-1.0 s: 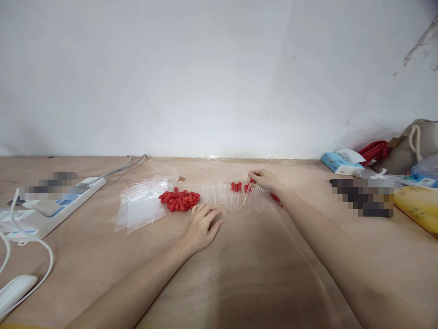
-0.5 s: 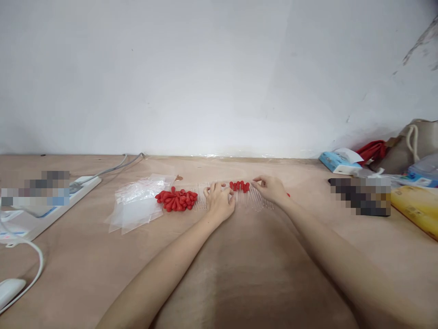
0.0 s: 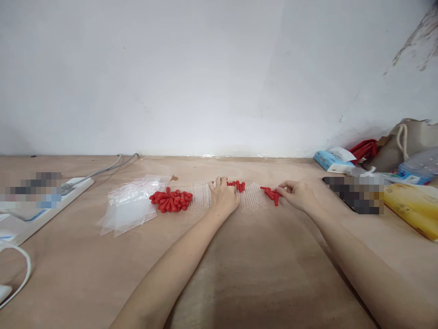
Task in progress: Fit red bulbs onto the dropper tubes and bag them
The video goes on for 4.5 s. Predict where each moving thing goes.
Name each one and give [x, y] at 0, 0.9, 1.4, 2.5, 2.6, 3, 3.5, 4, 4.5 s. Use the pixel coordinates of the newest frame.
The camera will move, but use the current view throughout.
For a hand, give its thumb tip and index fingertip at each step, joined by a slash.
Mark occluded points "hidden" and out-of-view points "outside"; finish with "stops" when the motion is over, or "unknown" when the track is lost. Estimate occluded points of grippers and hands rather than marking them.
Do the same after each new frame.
clear dropper tube: hidden [221, 204] [219, 215] [222, 223] [223, 223] [222, 224] [241, 199] hidden hidden
red rubber bulb: [279, 190] [267, 182] [237, 209] [234, 223] [234, 222] [230, 223] [249, 179] [241, 181] hidden
left hand: [236, 193]/[236, 195] [214, 207]/[214, 211] [206, 220]/[216, 215] [209, 225]/[222, 220] [210, 225]/[222, 221] [210, 226]/[222, 222] [219, 210]/[221, 207] [237, 196]/[236, 193] [236, 194]/[232, 192]
right hand: [278, 188]/[279, 191] [264, 186]/[265, 187] [236, 214]/[231, 209] [232, 227]/[229, 224] [231, 226]/[229, 224] [228, 226]/[225, 225] [246, 180]/[243, 178] [236, 179]/[239, 177] [270, 181]/[271, 183]

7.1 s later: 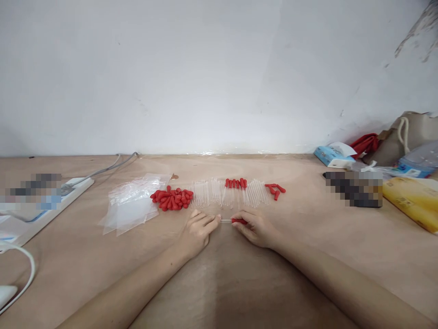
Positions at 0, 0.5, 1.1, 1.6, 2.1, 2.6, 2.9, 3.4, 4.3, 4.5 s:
clear dropper tube: [224, 220] [224, 220] [234, 193] hidden hidden hidden hidden hidden hidden hidden
red rubber bulb: [237, 220] [233, 220] [238, 175] hidden hidden hidden hidden hidden hidden hidden
red rubber bulb: hidden hidden hidden hidden [276, 189] [277, 191] [277, 190] [264, 194] [239, 214] [240, 216]
left hand: [213, 223]/[222, 219] [214, 223]/[224, 220] [216, 221]/[219, 212] [221, 222]/[224, 218] [254, 197]/[253, 195] [251, 195]/[246, 190] [251, 193]/[244, 190] [217, 212]/[217, 216] [208, 220]/[219, 214] [210, 222]/[222, 215]
right hand: [236, 224]/[232, 224] [232, 223]/[228, 222] [235, 169]/[234, 175] [261, 175]/[264, 178] [274, 193]/[276, 193] [274, 193]/[273, 192] [275, 194]/[276, 192] [261, 197]/[265, 193] [238, 219]/[234, 213] [237, 220]/[234, 217]

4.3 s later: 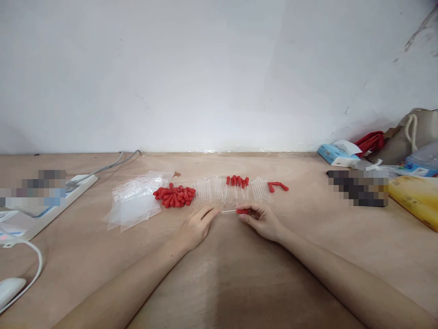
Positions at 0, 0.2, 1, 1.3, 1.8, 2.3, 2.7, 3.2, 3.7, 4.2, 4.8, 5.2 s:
clear dropper tube: [227, 211] [229, 213] [230, 221] [228, 216] [238, 188] hidden hidden hidden hidden hidden hidden hidden
red rubber bulb: [242, 211] [243, 213] [241, 221] [239, 215] [241, 167] hidden hidden hidden hidden hidden hidden hidden
clear dropper tube: hidden hidden hidden hidden hidden hidden hidden hidden hidden [239, 197] [230, 207] [232, 209]
red rubber bulb: hidden hidden hidden hidden hidden hidden hidden hidden hidden [208, 192] [218, 211] [222, 219]
red rubber bulb: hidden hidden hidden hidden hidden hidden hidden hidden hidden [202, 195] [215, 214] [220, 222]
left hand: [210, 217]/[221, 211] [213, 219]/[224, 212] [212, 225]/[227, 220] [213, 221]/[227, 215] [219, 219]/[223, 206] [217, 219]/[221, 214] [217, 220]/[221, 216] [198, 198]/[195, 194] [184, 190]/[185, 192] [200, 196]/[204, 190] [211, 212]/[218, 214] [218, 221]/[221, 223]
right hand: [241, 216]/[237, 211] [240, 217]/[236, 214] [240, 226]/[234, 224] [237, 219]/[231, 216] [235, 165]/[236, 166] [251, 177]/[252, 178] [249, 187]/[251, 192] [245, 189]/[247, 187] [252, 178]/[252, 184] [246, 203]/[243, 199] [235, 209]/[233, 210] [238, 212]/[234, 213]

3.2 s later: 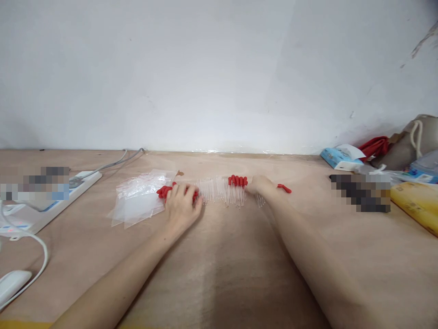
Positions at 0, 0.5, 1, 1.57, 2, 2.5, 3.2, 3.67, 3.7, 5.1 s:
clear dropper tube: hidden hidden [242, 198] [233, 207] [235, 209] [234, 210] [235, 217] [235, 218] [235, 218] hidden
red rubber bulb: hidden hidden [212, 191] [221, 210] [224, 219] [221, 211] [226, 217] [226, 218] [226, 218] hidden
red rubber bulb: hidden hidden [206, 195] [219, 214] [223, 222] [223, 221] hidden hidden hidden [221, 217]
left hand: [201, 197]/[199, 193] [188, 189]/[188, 191] [203, 195]/[208, 190] [214, 212]/[221, 213] [221, 221]/[223, 222] [221, 213]/[222, 213] [227, 219]/[228, 219] [229, 220]/[230, 220] [229, 220]/[230, 220] [223, 218]/[226, 220]
right hand: [248, 190]/[250, 188] [255, 179]/[255, 185] [249, 204]/[246, 200] [238, 210]/[236, 211] [241, 213]/[237, 213] [241, 214]/[238, 213] [241, 217]/[236, 218] [239, 218]/[238, 220] [239, 217]/[238, 221] [258, 193]/[259, 196]

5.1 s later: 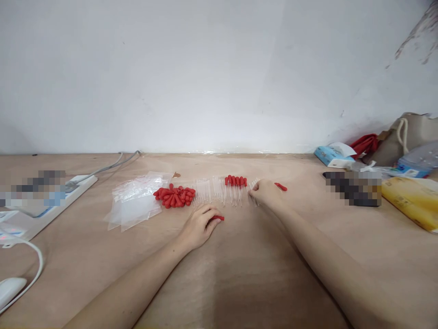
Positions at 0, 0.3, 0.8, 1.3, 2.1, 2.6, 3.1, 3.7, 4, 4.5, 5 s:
red rubber bulb: [218, 218] [217, 217] [216, 209] [215, 212] [220, 222] [255, 189] [249, 182] stops
clear dropper tube: hidden [251, 193] [232, 206] [228, 213] [230, 221] [252, 196] [250, 194] [254, 194] stops
red rubber bulb: [275, 185] [275, 185] [275, 185] [275, 185] [275, 185] hidden hidden [279, 181] [276, 181] [245, 196] [234, 212]
left hand: [220, 218]/[223, 219] [219, 218]/[223, 219] [217, 214]/[219, 210] [216, 215]/[219, 213] [221, 226]/[223, 223] [216, 215]/[216, 204] [206, 197]/[204, 197] [212, 188]/[207, 186] [211, 185]/[205, 185] [208, 215]/[216, 209] [212, 217]/[220, 213]
right hand: [254, 192]/[255, 195] [252, 190]/[253, 195] [241, 212]/[232, 205] [237, 216]/[229, 214] [236, 222]/[227, 222] [253, 193]/[254, 200] [252, 189]/[254, 195] [275, 185]/[277, 185] [274, 187]/[273, 186] [246, 198]/[239, 194] [236, 216]/[228, 212]

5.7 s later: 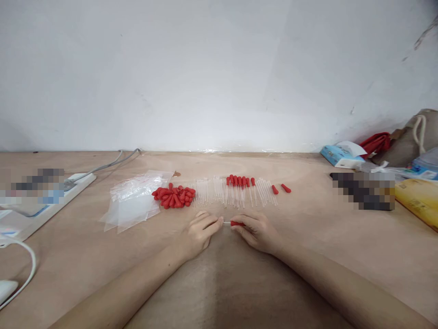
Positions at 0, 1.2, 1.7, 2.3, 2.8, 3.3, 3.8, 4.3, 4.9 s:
clear dropper tube: [225, 223] [248, 188] hidden hidden hidden hidden hidden hidden hidden
red rubber bulb: [236, 223] [252, 172] hidden hidden hidden hidden hidden hidden hidden
clear dropper tube: hidden hidden hidden hidden [215, 188] [222, 211] [225, 215] [227, 220] [228, 220]
red rubber bulb: [286, 188] hidden [285, 186] [285, 184] [293, 182] [239, 211] [237, 215] [237, 221] [238, 219]
left hand: [215, 227]/[227, 223] [215, 220]/[220, 219] [207, 201]/[205, 201] [218, 185]/[210, 184] [210, 191]/[209, 192] [200, 217]/[215, 210] [204, 220]/[222, 213] [207, 223]/[225, 217] [211, 225]/[228, 218]
right hand: [236, 227]/[230, 226] [248, 175]/[249, 174] [279, 180]/[281, 180] [280, 184]/[282, 181] [288, 178]/[287, 171] [240, 215]/[231, 209] [239, 219]/[230, 214] [237, 224]/[231, 221] [235, 225]/[229, 221]

